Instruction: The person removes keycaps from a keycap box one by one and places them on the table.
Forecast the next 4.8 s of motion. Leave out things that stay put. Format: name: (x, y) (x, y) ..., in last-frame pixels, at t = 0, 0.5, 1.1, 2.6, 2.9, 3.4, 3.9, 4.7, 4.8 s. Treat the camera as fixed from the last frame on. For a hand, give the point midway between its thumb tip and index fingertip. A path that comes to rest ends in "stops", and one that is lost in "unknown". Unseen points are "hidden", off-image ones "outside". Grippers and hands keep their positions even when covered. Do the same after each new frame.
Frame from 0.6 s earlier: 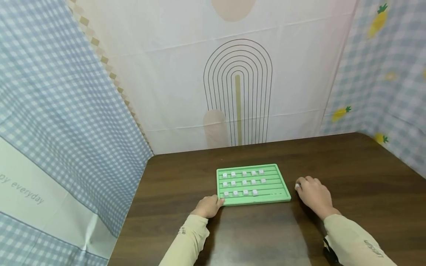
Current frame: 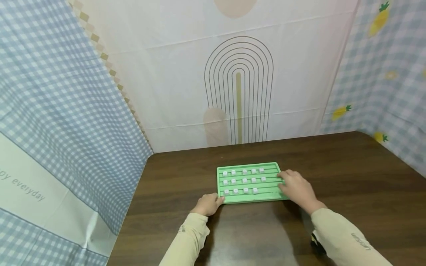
white keycap: (256, 191) (254, 190) (307, 185) (309, 192) stops
white keycap: (246, 191) (246, 191) (246, 191) (245, 190) (257, 184) (319, 190) (318, 192) stops
right hand: (278, 182) (255, 189) (306, 183) (246, 190) (258, 183) (317, 190) unknown

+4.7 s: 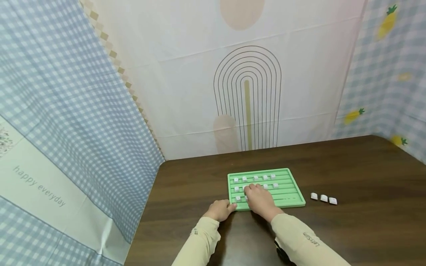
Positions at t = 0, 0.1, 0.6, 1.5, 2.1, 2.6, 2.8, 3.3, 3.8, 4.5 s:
white keycap: (246, 197) (246, 198) (300, 184) (325, 195) (342, 203) stops
white keycap: (238, 198) (238, 198) (238, 198) (238, 198) (237, 198) (237, 197) (270, 187) (353, 201) (349, 205) (351, 206)
right hand: (249, 197) (248, 196) (300, 185) (312, 185) (239, 196) (241, 196) (269, 188) (350, 203) (344, 201) (273, 186)

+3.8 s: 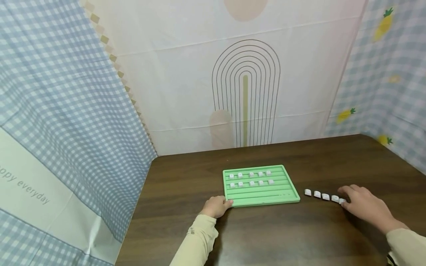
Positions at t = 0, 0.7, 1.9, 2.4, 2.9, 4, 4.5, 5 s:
white keycap: (271, 182) (270, 183) (350, 196) (351, 204) stops
white keycap: (261, 183) (261, 183) (261, 183) (261, 183) (261, 183) (273, 182) (312, 201) (312, 202)
right hand: (337, 197) (269, 182) (347, 198) (348, 203) (289, 181) (275, 182) (311, 199) (306, 194)

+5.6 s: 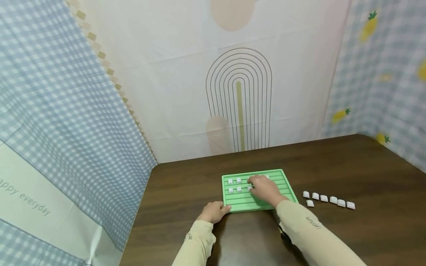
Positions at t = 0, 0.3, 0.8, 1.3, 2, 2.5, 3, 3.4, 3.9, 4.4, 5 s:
white keycap: (250, 188) (249, 188) (258, 184) (316, 196) (318, 201) stops
white keycap: (239, 189) (239, 189) (239, 189) (239, 189) (239, 189) (239, 189) (239, 190) (266, 183) (328, 205) stops
right hand: (250, 186) (250, 188) (259, 184) (317, 198) (301, 193) (243, 187) (239, 189) (267, 184) (327, 204) unknown

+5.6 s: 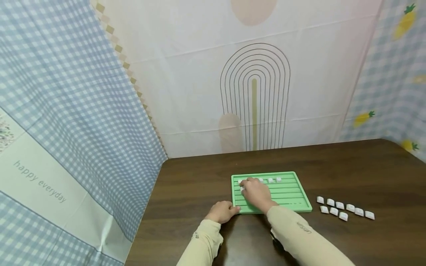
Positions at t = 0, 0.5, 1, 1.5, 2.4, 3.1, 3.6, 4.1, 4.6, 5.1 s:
white keycap: (242, 189) (319, 200) (354, 218) stops
white keycap: (279, 180) (279, 180) (279, 180) (279, 180) (280, 178) (363, 214) (364, 221) stops
right hand: (244, 188) (317, 200) (352, 218) (310, 192) (282, 177) (361, 214) (361, 221) (311, 188) (270, 179) (271, 178)

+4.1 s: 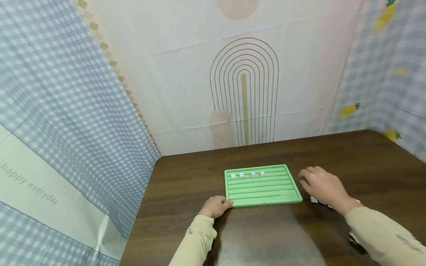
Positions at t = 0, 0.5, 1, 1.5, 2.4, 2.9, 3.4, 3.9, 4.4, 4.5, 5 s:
white keycap: (262, 174) (262, 173) (262, 174) (303, 192) (312, 209) stops
white keycap: (253, 174) (253, 174) (253, 174) (253, 174) (253, 174) (251, 175) (251, 175) (302, 191) (320, 211) stops
right hand: (301, 181) (262, 173) (263, 173) (300, 190) (281, 186) (253, 174) (253, 174) (299, 190) (320, 209) (318, 208) (265, 178)

